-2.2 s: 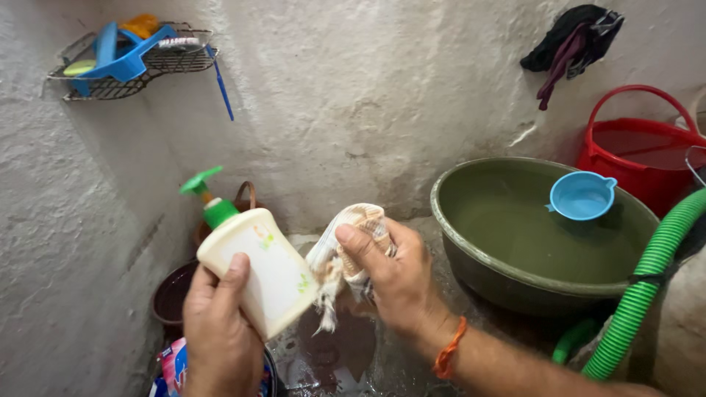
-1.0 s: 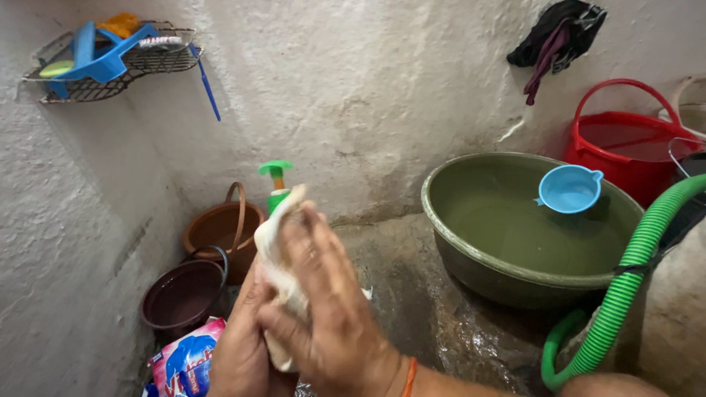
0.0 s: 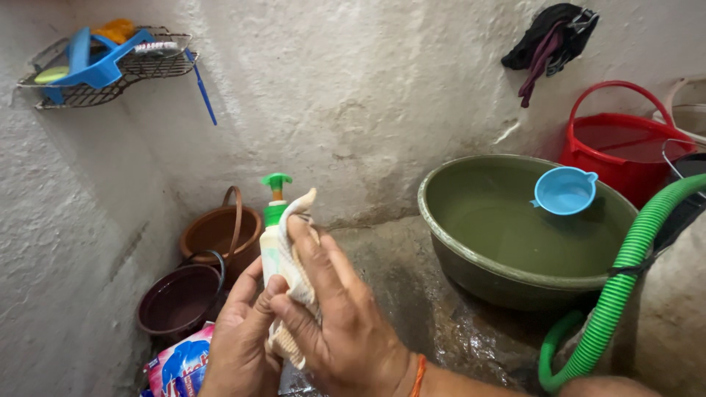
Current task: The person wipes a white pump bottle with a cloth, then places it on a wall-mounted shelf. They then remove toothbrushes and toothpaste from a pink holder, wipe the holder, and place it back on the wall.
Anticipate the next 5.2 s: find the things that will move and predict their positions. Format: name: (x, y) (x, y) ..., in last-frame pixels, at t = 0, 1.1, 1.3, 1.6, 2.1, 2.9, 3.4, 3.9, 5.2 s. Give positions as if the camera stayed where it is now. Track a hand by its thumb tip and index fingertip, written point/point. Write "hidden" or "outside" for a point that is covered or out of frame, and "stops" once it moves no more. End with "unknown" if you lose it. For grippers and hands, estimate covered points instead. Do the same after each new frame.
white pump bottle with green pump: (276, 259) (282, 245) (266, 250) (267, 276) (292, 279) (254, 263) (253, 270) (268, 284) (311, 300)
white and beige checked cloth: (293, 265) (269, 256) (278, 242) (289, 249) (323, 270) (269, 252) (265, 242) (277, 251) (323, 257)
left hand: (274, 281)/(280, 251) (254, 288)/(263, 250) (259, 280)/(274, 249) (282, 299)/(270, 250) (293, 318)/(287, 259) (247, 271)/(280, 230) (242, 273)/(269, 237) (249, 274)/(283, 244) (283, 281)/(315, 258)
right hand: (275, 300)/(298, 218) (275, 335)/(253, 256) (278, 285)/(291, 208) (289, 279)/(306, 209) (319, 254)/(318, 220) (257, 308)/(275, 220) (270, 310)/(267, 234) (281, 277)/(285, 217) (302, 236)/(292, 235)

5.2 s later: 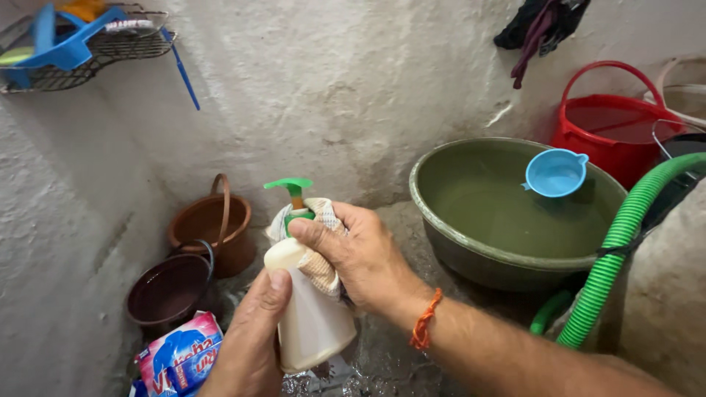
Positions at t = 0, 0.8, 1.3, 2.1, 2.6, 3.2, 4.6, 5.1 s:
white pump bottle with green pump: (306, 292) (276, 269) (271, 272) (233, 243) (231, 235) (231, 236) (275, 248) (266, 255)
white and beige checked cloth: (317, 248) (256, 226) (302, 278) (292, 327) (287, 293) (249, 228) (309, 277) (329, 225)
left hand: (275, 273)/(309, 250) (253, 251)/(258, 209) (231, 263)/(269, 233) (224, 245)/(228, 224) (231, 240)/(238, 216) (220, 252)/(256, 221) (280, 267)/(278, 236) (251, 259)/(259, 232)
right hand: (294, 226)/(285, 226) (249, 294)/(242, 230) (301, 224)/(287, 237) (270, 289)/(256, 292) (281, 260)/(271, 277) (259, 284)/(256, 218) (285, 252)/(286, 218) (337, 190)/(323, 195)

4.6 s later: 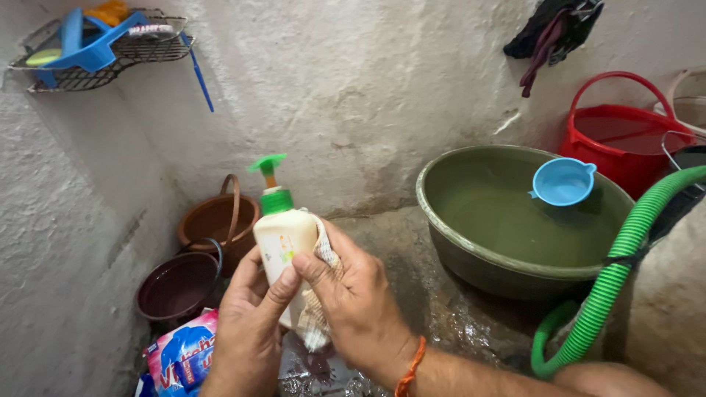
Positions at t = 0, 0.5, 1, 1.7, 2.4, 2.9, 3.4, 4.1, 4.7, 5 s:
white pump bottle with green pump: (286, 251) (277, 259) (271, 246) (299, 267) (302, 287) (303, 273) (300, 288) (311, 294) (309, 283) (296, 269)
white and beige checked cloth: (320, 281) (340, 231) (273, 216) (340, 225) (332, 276) (348, 240) (328, 266) (317, 216) (336, 254) (302, 238)
left hand: (290, 271)/(288, 240) (263, 262)/(270, 235) (263, 276)/(273, 234) (294, 276)/(292, 240) (310, 292)/(307, 253) (309, 282)/(305, 247) (328, 302)/(293, 236) (328, 302)/(303, 232) (322, 288)/(295, 226) (295, 278)/(287, 226)
right hand: (298, 256)/(298, 224) (350, 197)/(335, 202) (257, 316)/(253, 242) (349, 196)/(330, 206) (307, 248)/(305, 250) (359, 185)/(329, 204) (298, 250)/(292, 243) (308, 234)/(296, 198) (333, 218)/(319, 220) (266, 315)/(305, 226)

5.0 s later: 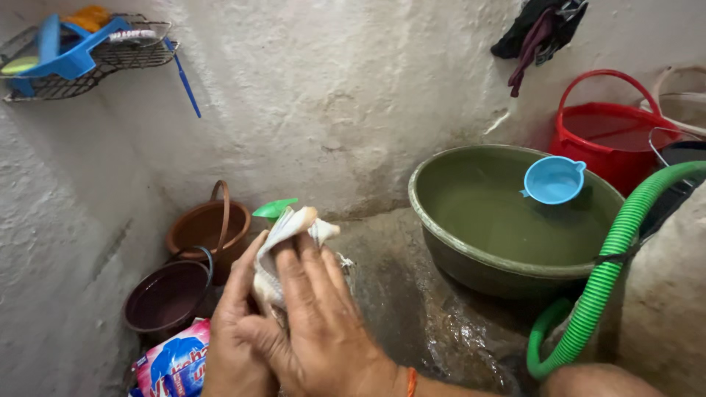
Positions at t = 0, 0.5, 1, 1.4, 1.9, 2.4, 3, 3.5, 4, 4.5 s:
white pump bottle with green pump: (281, 276) (284, 295) (290, 301) (294, 306) (287, 303) (288, 305) (280, 304) (276, 302) (280, 295) (261, 285)
white and beige checked cloth: (282, 245) (309, 278) (311, 298) (325, 297) (311, 298) (326, 297) (315, 297) (312, 295) (313, 303) (289, 279)
left hand: (279, 285)/(271, 233) (300, 299)/(275, 230) (308, 310)/(283, 241) (314, 312)/(283, 237) (309, 310)/(283, 240) (312, 308)/(280, 226) (310, 310)/(276, 223) (306, 312)/(272, 224) (300, 303)/(274, 232) (276, 288)/(260, 243)
right hand: (246, 324)/(286, 233) (295, 249)/(288, 250) (293, 242)/(301, 252) (295, 243)/(291, 250) (297, 237)/(292, 260) (297, 245)/(285, 239) (287, 251)/(278, 242) (287, 244)/(283, 242) (303, 248)/(296, 245) (277, 262)/(284, 223)

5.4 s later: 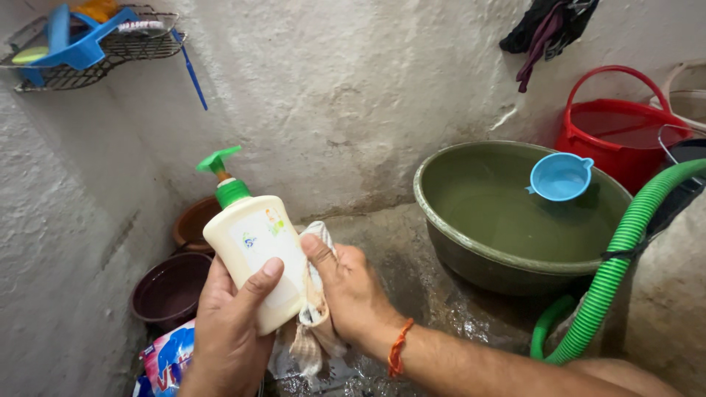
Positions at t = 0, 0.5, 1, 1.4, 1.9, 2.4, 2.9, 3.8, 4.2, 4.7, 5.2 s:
white pump bottle with green pump: (257, 256) (258, 240) (249, 251) (255, 240) (281, 240) (277, 254) (265, 244) (280, 232) (271, 231) (269, 256) (275, 245)
white and beige checked cloth: (314, 303) (308, 324) (311, 237) (251, 236) (304, 239) (318, 240) (304, 218) (262, 230) (275, 224) (343, 264) (301, 258)
left hand: (273, 265)/(261, 228) (287, 261)/(259, 228) (263, 262)/(248, 220) (226, 269)/(251, 231) (262, 269)/(277, 225) (291, 276)/(275, 248) (273, 276)/(263, 232) (257, 269)/(269, 234) (247, 264)/(270, 220) (257, 272)/(265, 234) (265, 270)/(283, 233)
right hand: (309, 239)/(290, 268) (302, 259)/(274, 283) (312, 223)/(295, 201) (261, 282)/(272, 204) (274, 260)/(294, 213) (303, 240)/(297, 230) (268, 274)/(293, 207) (265, 292)/(246, 224) (256, 281)/(288, 186) (335, 218)/(327, 221) (272, 255)/(303, 201)

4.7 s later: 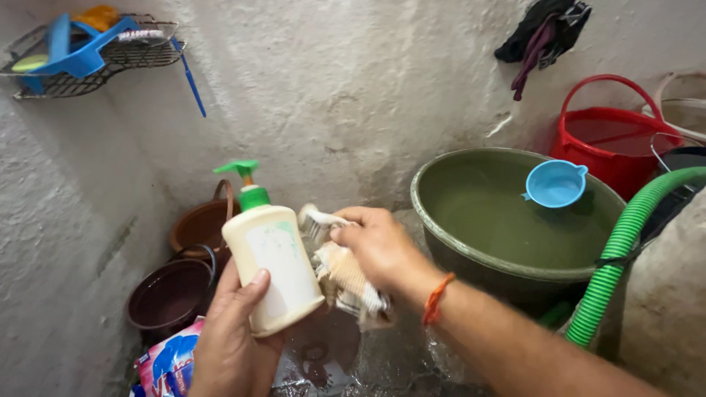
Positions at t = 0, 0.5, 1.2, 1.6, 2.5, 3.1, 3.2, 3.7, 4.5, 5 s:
white pump bottle with green pump: (271, 262) (278, 252) (302, 247) (310, 265) (311, 272) (318, 279) (309, 278) (300, 285) (286, 261) (304, 282)
white and beige checked cloth: (344, 270) (302, 265) (319, 254) (338, 227) (340, 270) (342, 252) (335, 252) (332, 224) (289, 245) (335, 288)
left hand: (259, 278)/(267, 241) (268, 276)/(285, 239) (307, 296)/(299, 250) (305, 289)/(290, 236) (329, 304)/(289, 242) (337, 310)/(316, 248) (326, 313)/(305, 256) (335, 323)/(310, 259) (320, 315)/(293, 251) (321, 343)/(307, 261)
right hand: (337, 225)/(329, 228) (275, 262)/(304, 208) (274, 256)/(316, 216) (291, 218)/(301, 229) (339, 188)/(318, 221) (334, 186)/(334, 225) (328, 206)/(333, 227) (300, 221)/(334, 197) (273, 275)/(320, 212) (334, 214)/(307, 230)

